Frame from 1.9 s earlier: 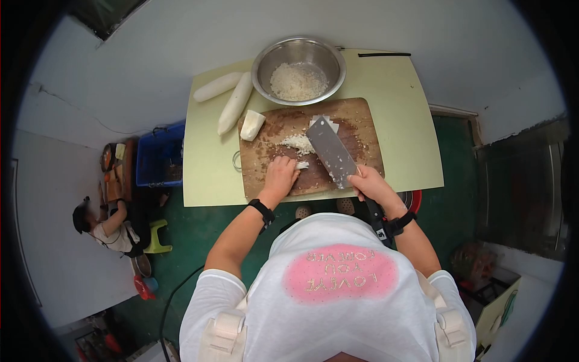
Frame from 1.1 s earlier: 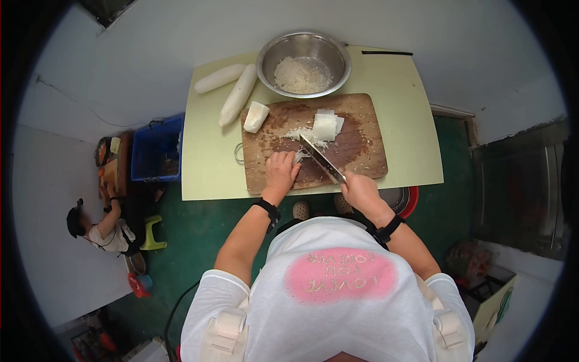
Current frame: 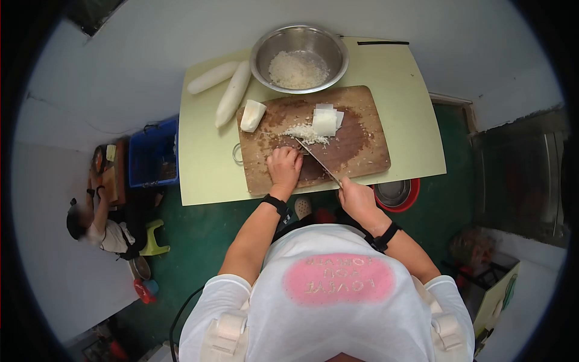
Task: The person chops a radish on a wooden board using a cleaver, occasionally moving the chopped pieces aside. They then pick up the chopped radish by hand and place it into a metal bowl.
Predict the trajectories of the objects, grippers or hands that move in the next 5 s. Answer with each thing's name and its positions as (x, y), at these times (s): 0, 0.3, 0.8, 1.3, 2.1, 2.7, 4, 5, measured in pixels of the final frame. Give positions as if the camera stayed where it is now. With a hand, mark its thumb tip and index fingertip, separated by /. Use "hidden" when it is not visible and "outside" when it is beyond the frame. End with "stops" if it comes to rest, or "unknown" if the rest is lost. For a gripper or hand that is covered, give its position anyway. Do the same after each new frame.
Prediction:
steel cleaver with black handle: (321, 164) (322, 163) (317, 162) (320, 162) (311, 160) (312, 161) (308, 159) (307, 160)
right hand: (342, 190)/(346, 189) (343, 188)/(346, 187) (341, 188)/(343, 186) (342, 185)/(344, 184) (335, 184)/(339, 182) (336, 183)/(339, 181) (333, 180)/(335, 180) (330, 184)/(333, 181)

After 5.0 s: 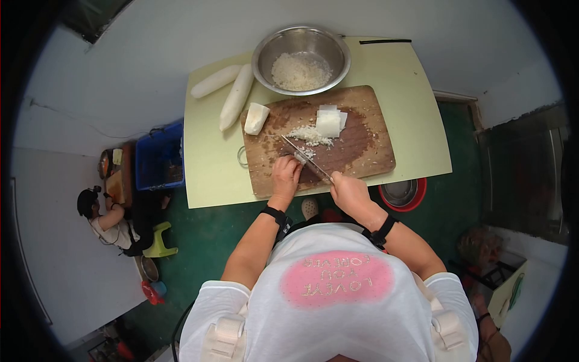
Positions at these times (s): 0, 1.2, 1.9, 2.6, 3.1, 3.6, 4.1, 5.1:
steel cleaver with black handle: (310, 162) (306, 160) (306, 165) (299, 158) (301, 166) (304, 167) (302, 159) (295, 163)
left hand: (300, 166)/(297, 163) (298, 166)/(296, 162) (295, 168)/(291, 163) stops
right hand: (334, 186)/(337, 183) (328, 182)/(332, 180) (329, 185)/(333, 183) (321, 180)/(325, 176) (324, 187)/(327, 184) (326, 187)/(330, 184) (325, 181)/(329, 179) (320, 183)/(322, 181)

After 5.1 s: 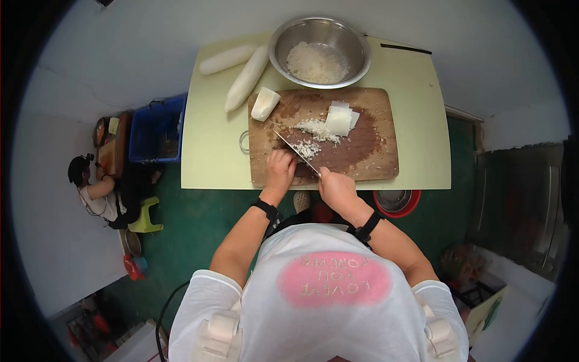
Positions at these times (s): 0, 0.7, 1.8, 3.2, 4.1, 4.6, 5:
steel cleaver with black handle: (300, 157) (303, 157) (298, 158) (289, 160) (286, 167) (299, 164) (306, 160)
left hand: (294, 161)/(293, 158) (294, 164)/(291, 159) (291, 165)/(288, 160) (287, 167)/(286, 164) (268, 173)/(266, 171) (278, 180)/(273, 177) (286, 166)/(282, 163)

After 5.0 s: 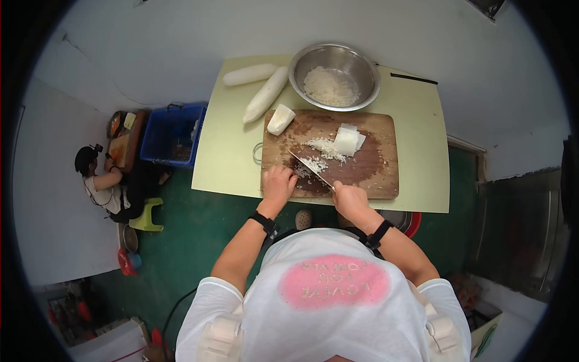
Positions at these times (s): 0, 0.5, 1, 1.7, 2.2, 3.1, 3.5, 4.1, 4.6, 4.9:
steel cleaver with black handle: (314, 174) (318, 171) (333, 161) (334, 165) (341, 161) (386, 163) (389, 164) (392, 165) (345, 175) (345, 161)
bunch of white radish strips: (313, 166) (316, 163) (328, 154) (326, 154) (326, 153) hidden hidden hidden hidden hidden
small stack of white radish slices: (346, 141) (346, 141) (346, 141) (346, 141) (346, 141) (351, 139) (350, 139) (348, 141) (306, 178) (314, 173)
left hand: (294, 178)/(291, 175) (267, 191)/(265, 191) (271, 190)/(269, 190) (276, 189)/(274, 189) (291, 183)/(289, 180) (352, 145)/(357, 127) (346, 149)/(354, 136) (350, 155)/(354, 149) (306, 174)/(304, 172) (310, 172)/(311, 174)
right hand: (336, 194)/(339, 193) (341, 188)/(343, 187) (355, 181)/(357, 181) (359, 182)/(361, 182) (365, 179)/(368, 178) (400, 189)/(402, 189) (402, 190)/(404, 189) (408, 188)/(410, 188) (370, 186)/(369, 184) (368, 177)/(370, 175)

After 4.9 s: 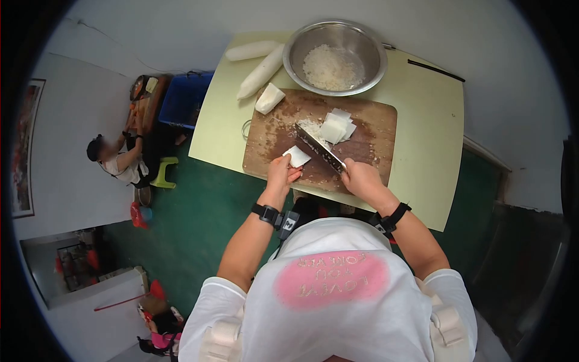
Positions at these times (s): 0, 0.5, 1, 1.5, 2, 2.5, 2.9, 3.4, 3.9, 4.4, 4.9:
steel cleaver with black handle: (323, 151) (315, 160) (311, 165) (312, 165) (311, 165) (308, 166) (308, 168) (307, 168) (306, 169) stops
small stack of white radish slices: (297, 157) (304, 160) (302, 160) (303, 160) stops
left hand: (289, 157)/(291, 158) (306, 172)/(300, 157) (302, 167)/(303, 159) (302, 166)/(302, 159) (300, 167)/(301, 161) (300, 169)/(301, 160) (299, 169)/(300, 162) (299, 170)/(300, 164) stops
right hand: (345, 173)/(349, 171) (342, 180)/(345, 179) (343, 186)/(342, 184) (342, 185)/(342, 183) (341, 186)/(341, 184) (339, 187)/(339, 185) (339, 188)/(339, 187) (339, 188)/(339, 187) (338, 190)/(337, 188) (331, 188)/(333, 188) (331, 190)/(331, 189)

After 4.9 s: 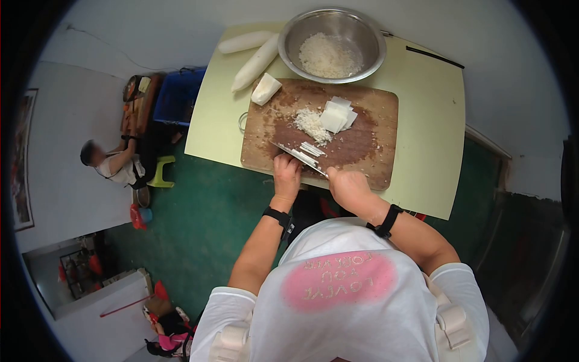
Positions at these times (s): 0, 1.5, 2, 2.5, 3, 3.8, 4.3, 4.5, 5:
steel cleaver with black handle: (304, 161) (298, 158) (297, 155) (295, 153) (326, 135) (318, 132) (306, 137) (306, 139) (327, 129)
small stack of white radish slices: (308, 153) (307, 153) (309, 153) (307, 151) (314, 155) (303, 139) (300, 142) (299, 143) (296, 146)
left hand: (299, 166)/(299, 160) (297, 169)/(296, 165) (297, 170)/(297, 165) (298, 168)/(298, 163) (305, 160)/(316, 145) (300, 144)/(295, 136) (272, 127)/(295, 118) (272, 134)/(290, 125) (278, 128)/(284, 128)
right hand: (335, 181)/(335, 180) (326, 177)/(330, 175) (326, 175)/(329, 173) (324, 172)/(326, 169) (351, 163)/(355, 161) (341, 160)/(346, 158) (323, 158)/(324, 158) (324, 160)/(325, 159) (342, 155)/(341, 156)

